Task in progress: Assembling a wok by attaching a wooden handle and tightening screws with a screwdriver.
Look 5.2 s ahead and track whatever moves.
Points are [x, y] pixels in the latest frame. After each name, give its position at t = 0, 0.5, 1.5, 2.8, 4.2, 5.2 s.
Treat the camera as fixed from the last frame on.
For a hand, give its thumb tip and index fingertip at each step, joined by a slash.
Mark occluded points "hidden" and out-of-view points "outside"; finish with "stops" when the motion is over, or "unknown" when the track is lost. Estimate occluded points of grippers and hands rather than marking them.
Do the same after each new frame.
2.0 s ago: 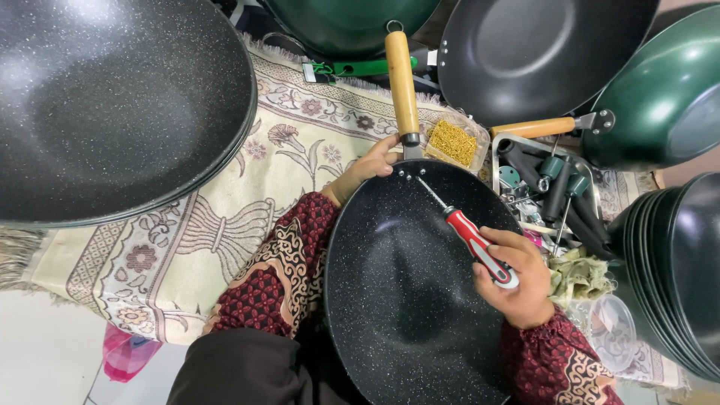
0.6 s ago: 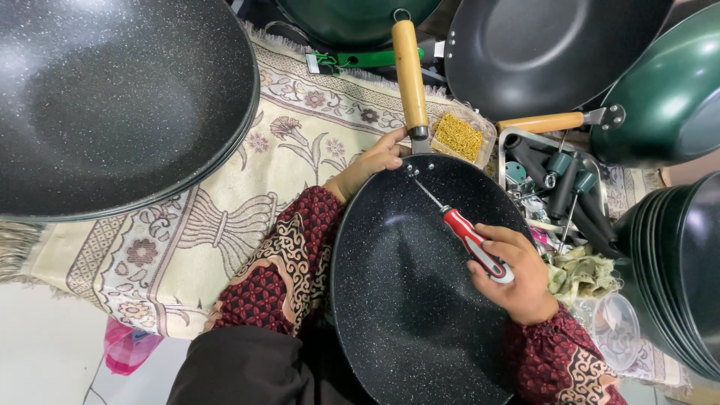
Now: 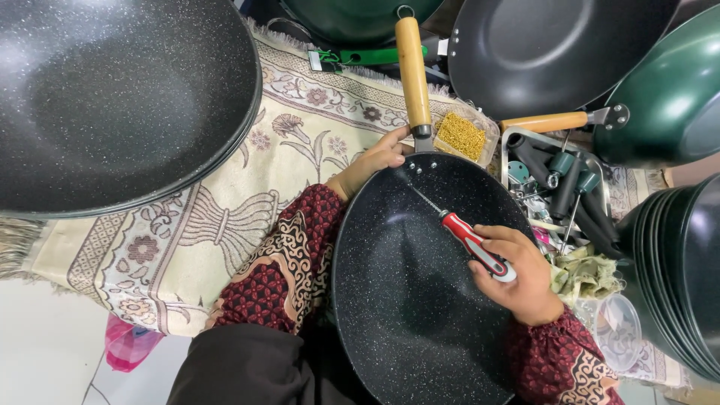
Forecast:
right hand: [471, 259]/[484, 240] [475, 261]/[487, 241] [474, 261]/[487, 242] [478, 264]/[493, 244] [481, 262]/[494, 243] [487, 258]/[504, 242]

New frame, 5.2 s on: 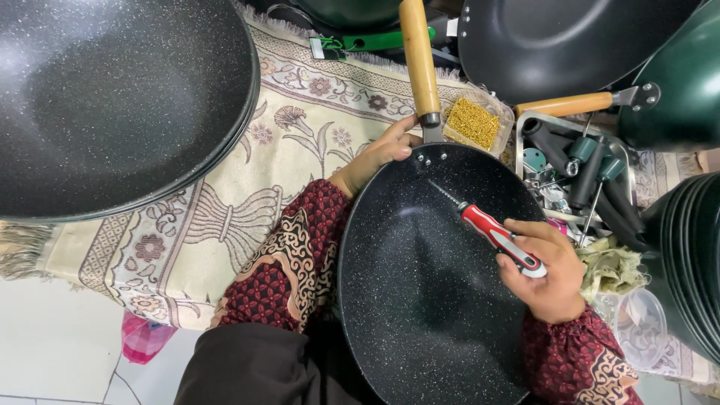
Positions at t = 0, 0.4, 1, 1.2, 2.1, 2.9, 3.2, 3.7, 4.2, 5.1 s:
red and white screwdriver: [489, 228] [489, 229] [489, 230] [491, 228] [492, 229] [496, 228] [504, 228] [493, 226] [489, 225] [481, 223]
right hand: [498, 254]/[517, 238] [499, 254]/[516, 239] [500, 253]/[517, 238] [500, 252]/[518, 238] [503, 253]/[521, 237] [506, 255]/[532, 241] [517, 251]/[541, 240] [501, 258]/[529, 244] [495, 260]/[516, 244] [495, 266]/[502, 247]

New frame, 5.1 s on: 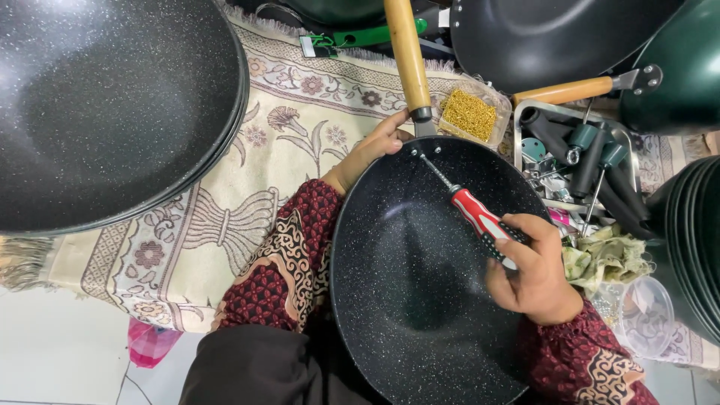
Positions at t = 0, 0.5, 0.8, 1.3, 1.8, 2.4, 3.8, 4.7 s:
right hand: [494, 258]/[499, 239] [486, 257]/[515, 237] [493, 251]/[501, 237] [497, 255]/[498, 233] [490, 256]/[494, 236] [486, 259]/[490, 238] [484, 257]/[486, 240] [489, 250]/[500, 231]

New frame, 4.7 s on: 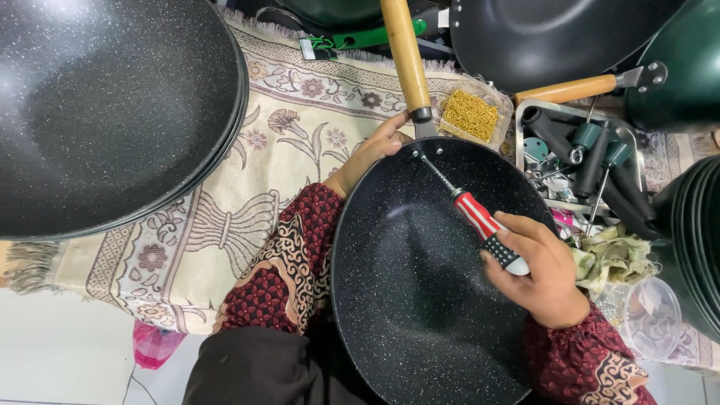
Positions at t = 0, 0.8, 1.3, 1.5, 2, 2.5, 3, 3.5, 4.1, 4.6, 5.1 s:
right hand: [489, 249]/[499, 231] [491, 248]/[496, 233] [493, 248]/[505, 232] [498, 249]/[507, 236] [494, 257]/[504, 243] [487, 256]/[498, 239] [487, 257]/[495, 241] [488, 257]/[495, 240] [492, 256]/[497, 241] [501, 257]/[516, 246] [501, 261]/[510, 247]

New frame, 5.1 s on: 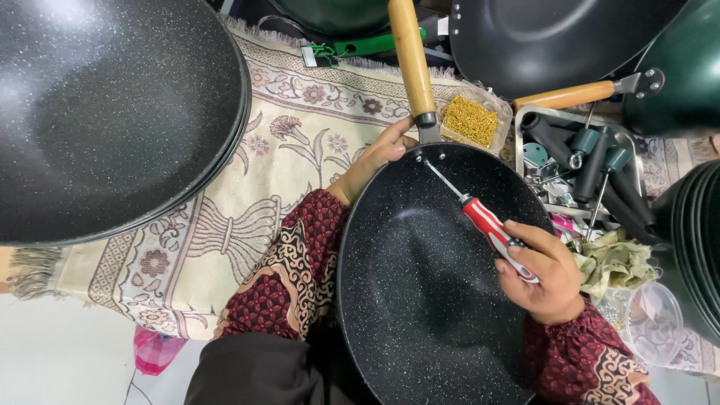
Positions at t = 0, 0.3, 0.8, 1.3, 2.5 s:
right hand: [501, 261]/[509, 246] [495, 260]/[504, 245] [496, 266]/[505, 250] [484, 262]/[485, 245] [495, 256]/[493, 242]

